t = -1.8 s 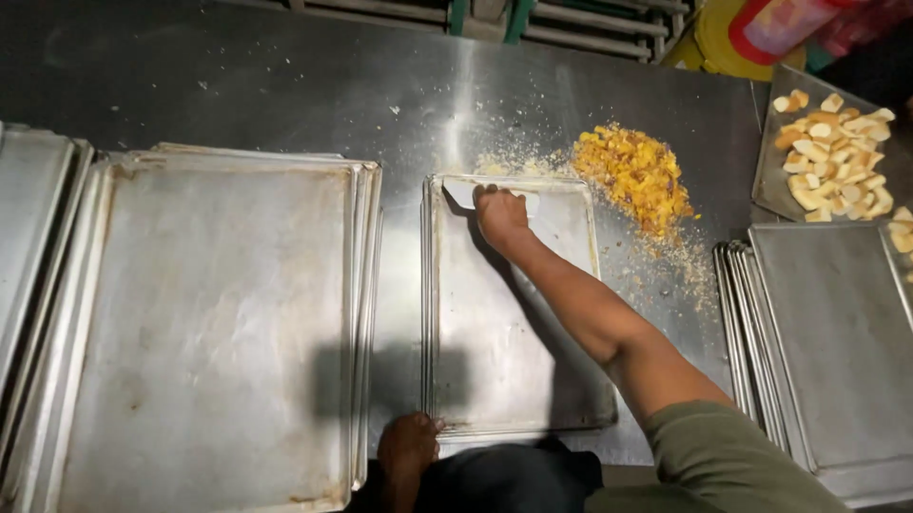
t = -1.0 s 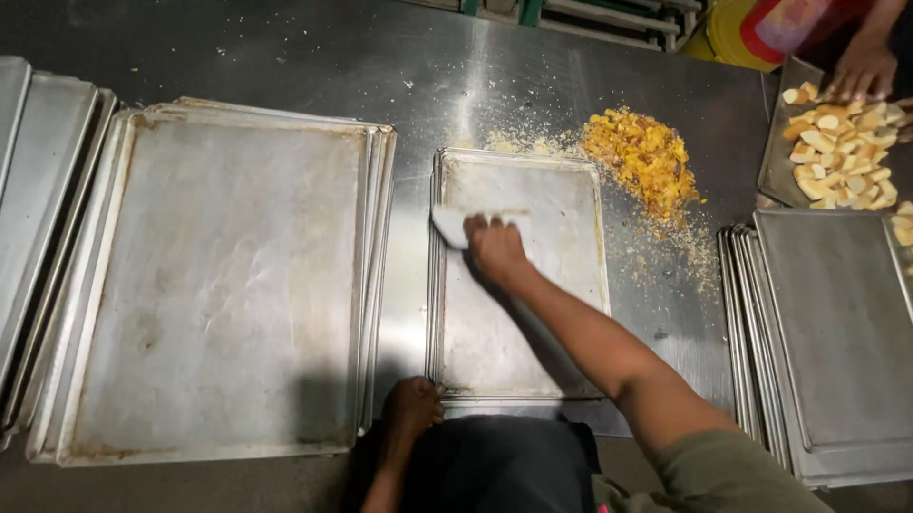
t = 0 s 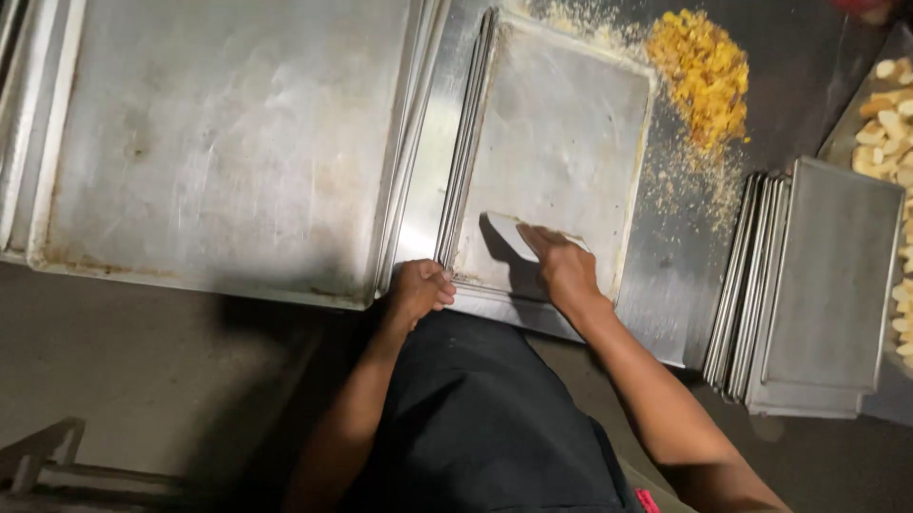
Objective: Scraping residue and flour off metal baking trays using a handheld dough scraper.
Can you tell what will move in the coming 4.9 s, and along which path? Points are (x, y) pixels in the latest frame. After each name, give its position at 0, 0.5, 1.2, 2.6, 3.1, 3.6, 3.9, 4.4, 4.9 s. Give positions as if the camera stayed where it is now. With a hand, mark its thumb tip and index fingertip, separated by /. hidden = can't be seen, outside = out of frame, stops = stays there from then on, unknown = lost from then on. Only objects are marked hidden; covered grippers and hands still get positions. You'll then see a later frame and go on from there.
white plastic dough scraper: (531, 239) (505, 303) (593, 190) (738, 118) (814, 134) (602, 235) (550, 261) (517, 280) (496, 223)
metal baking tray: (553, 164) (549, 155) (537, 188) (779, 94) (679, 64) (128, 11) (181, 58) (192, 48) (192, 48)
metal baking tray: hidden hidden hidden (589, 145) (589, 145) (589, 145) (589, 145) (557, 143) (552, 148)
left hand: (445, 271)/(446, 277) (441, 277)/(449, 279) (446, 281)/(442, 290) outside/(903, 179) (857, 16)/(812, 30) outside outside (444, 277)/(435, 268) (445, 257)/(433, 263)
right hand: (547, 259)/(522, 229) (515, 308)/(498, 281) (577, 197)/(590, 197) (751, 130)/(764, 125) (801, 161)/(823, 152) (626, 266)/(616, 236) (572, 282)/(564, 272) (530, 299)/(513, 270) (495, 253)/(496, 248)

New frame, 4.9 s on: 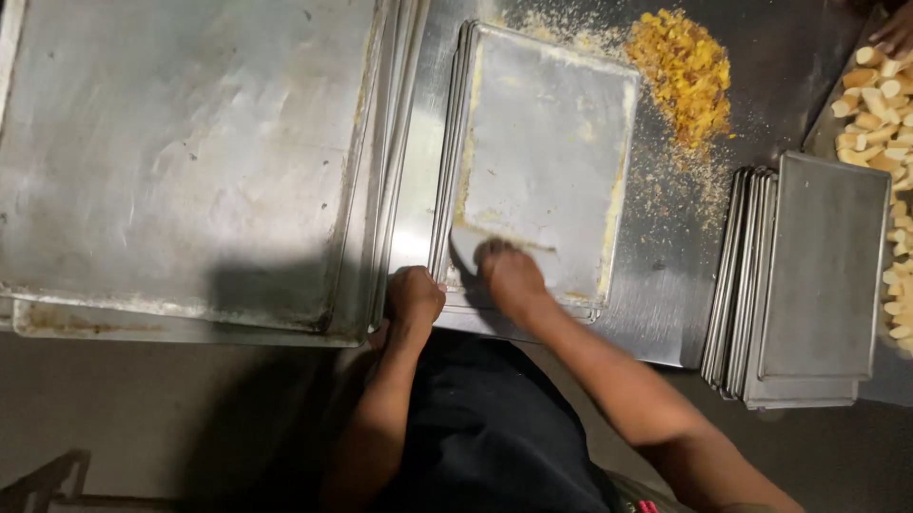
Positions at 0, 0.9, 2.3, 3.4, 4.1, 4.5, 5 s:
white plastic dough scraper: (492, 248) (489, 243) (544, 271) (549, 32) (524, 33) (504, 68) (583, 18)
metal baking tray: (544, 171) (530, 156) (536, 162) (547, 154) (537, 148) (526, 165) (523, 138)
left hand: (443, 284)/(431, 290) (440, 282)/(428, 283) (443, 277)/(429, 290) (443, 265)/(432, 270) (440, 263)/(426, 269) (437, 258)/(423, 265) (434, 256)/(422, 265)
right hand: (492, 278)/(493, 272) (490, 266)/(490, 263) (535, 287)/(531, 265) (551, 48)/(548, 48) (520, 46)/(513, 41) (504, 89)/(497, 80) (571, 38)/(568, 32)

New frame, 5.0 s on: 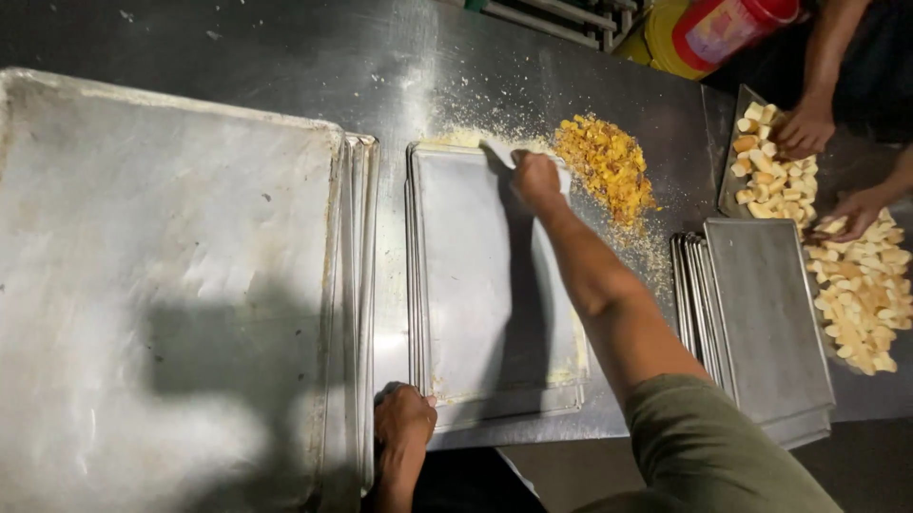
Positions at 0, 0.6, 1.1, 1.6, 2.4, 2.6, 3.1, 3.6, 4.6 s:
white plastic dough scraper: (524, 160) (506, 234) (567, 253) (530, 288) (584, 223) (558, 222) (579, 304) (570, 324) (611, 361)
metal baking tray: (495, 271) (501, 280) (503, 280) (511, 278) (509, 276) (499, 279) (514, 268) (517, 284) (507, 312)
left hand: (433, 397)/(422, 407) (438, 406)/(425, 416) (441, 404)/(429, 420) (453, 402)/(442, 427) (447, 401)/(438, 419) (442, 405)/(431, 419) (441, 412)/(434, 426) (442, 418)/(433, 435) (431, 435)/(434, 450)
right hand: (517, 176)/(513, 171) (506, 245)/(500, 223) (549, 258)/(556, 255) (519, 287)/(529, 275) (562, 217)/(570, 213) (528, 230)/(537, 223) (568, 290)/(566, 287) (546, 326)/(548, 317) (613, 359)/(610, 340)

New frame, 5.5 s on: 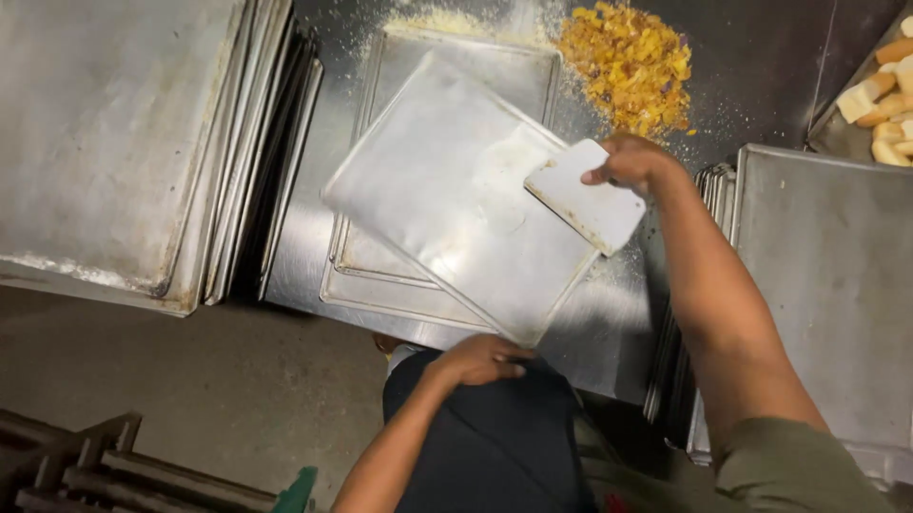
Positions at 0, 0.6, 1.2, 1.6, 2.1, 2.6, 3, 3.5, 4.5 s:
white plastic dough scraper: (586, 195) (482, 267) (510, 192) (492, 231) (590, 193) (674, 110) (634, 105) (500, 257) (413, 229)
metal baking tray: (468, 200) (450, 212) (442, 229) (451, 212) (431, 210) (474, 50) (521, 64) (72, 120) (45, 107)
metal baking tray: (492, 78) (492, 78) (492, 78) (492, 78) (492, 78) (492, 78) (492, 78) (492, 78) (478, 156)
left hand: (521, 374)/(533, 354) (323, 247)/(309, 251) (336, 277)/(310, 284) (343, 267)/(321, 273) (319, 239)/(329, 234) outside/(386, 33) (472, 34)/(398, 63) outside (324, 208)/(308, 189)
right hand: (582, 180)/(580, 169) (475, 264)/(489, 238) (505, 170)/(515, 167) (494, 228)/(511, 212) (590, 190)/(618, 188) (656, 90)/(666, 86) (637, 85)/(667, 71) (512, 256)/(495, 242) (413, 251)/(407, 220)

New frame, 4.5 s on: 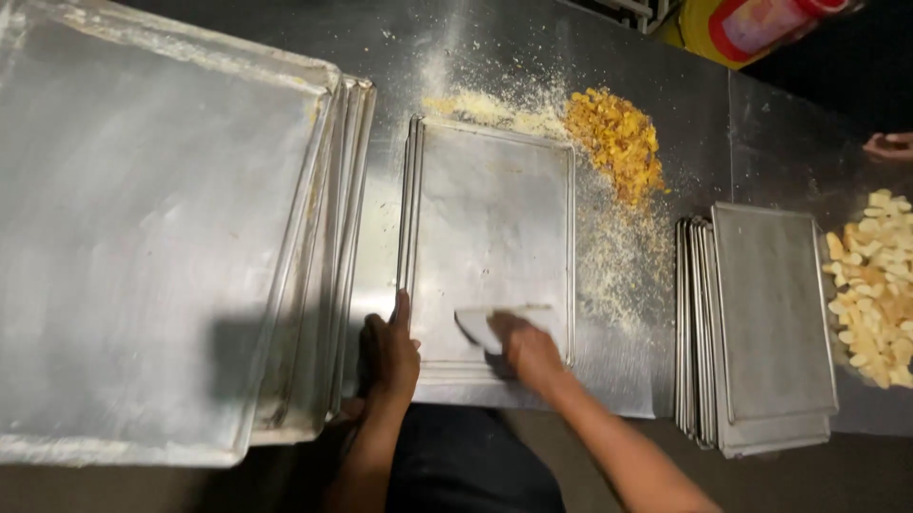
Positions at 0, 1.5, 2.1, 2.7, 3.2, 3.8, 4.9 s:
white plastic dough scraper: (499, 325) (441, 333) (507, 358) (517, 186) (614, 250) (653, 222) (722, 274)
metal baking tray: (494, 242) (491, 244) (484, 229) (477, 263) (533, 250) (631, 274) (377, 324)
left hand: (414, 318)/(384, 300) (398, 340)/(391, 299) (392, 337)/(385, 294) (381, 359)/(364, 318) (514, 359)/(499, 330) (902, 258)/outside (195, 435)/(175, 414)
right hand: (503, 346)/(491, 317) (444, 351)/(442, 340) (507, 367)/(487, 348) (517, 197)/(515, 195) (618, 252)/(620, 243) (649, 225)/(659, 202) (724, 279)/(743, 270)

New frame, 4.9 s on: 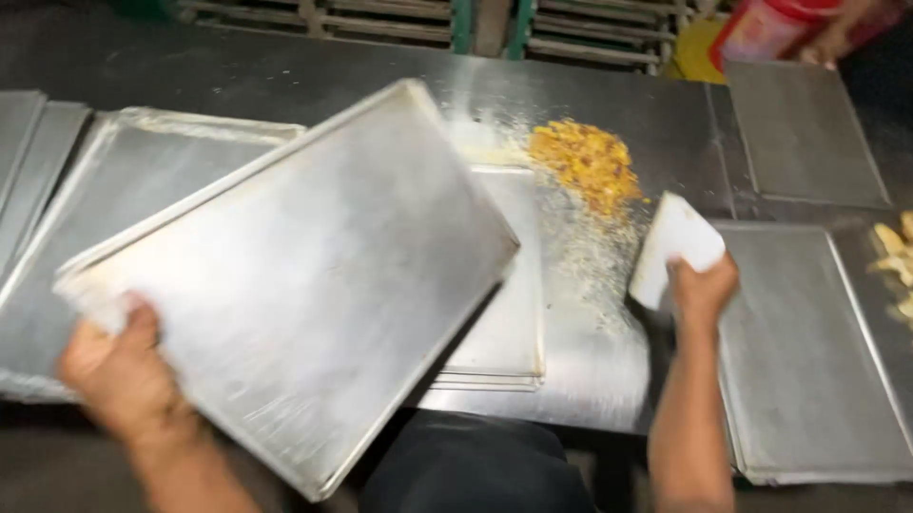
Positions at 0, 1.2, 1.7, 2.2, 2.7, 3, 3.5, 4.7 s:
white plastic dough scraper: (673, 252) (452, 350) (407, 281) (427, 292) (483, 194) (451, 256) (463, 199) (640, 216)
metal baking tray: (307, 278) (157, 240) stops
metal baking tray: (506, 306) (506, 306) (406, 237) (409, 235) (418, 240) (421, 238) (439, 262) (478, 234)
left hand: (142, 292)/(134, 279) (62, 363)/outside (366, 346)/(352, 349) (363, 351)/(361, 352) (363, 353)/(355, 361) (352, 344)/(346, 363) (358, 355)/(351, 372) (372, 167)/(351, 201)
right hand: (676, 257)/(694, 246) (473, 358)/(456, 344) (397, 299)/(402, 280) (419, 313)/(426, 288) (485, 210)/(487, 194) (454, 274)/(458, 263) (466, 211)/(467, 211) (638, 219)/(652, 207)

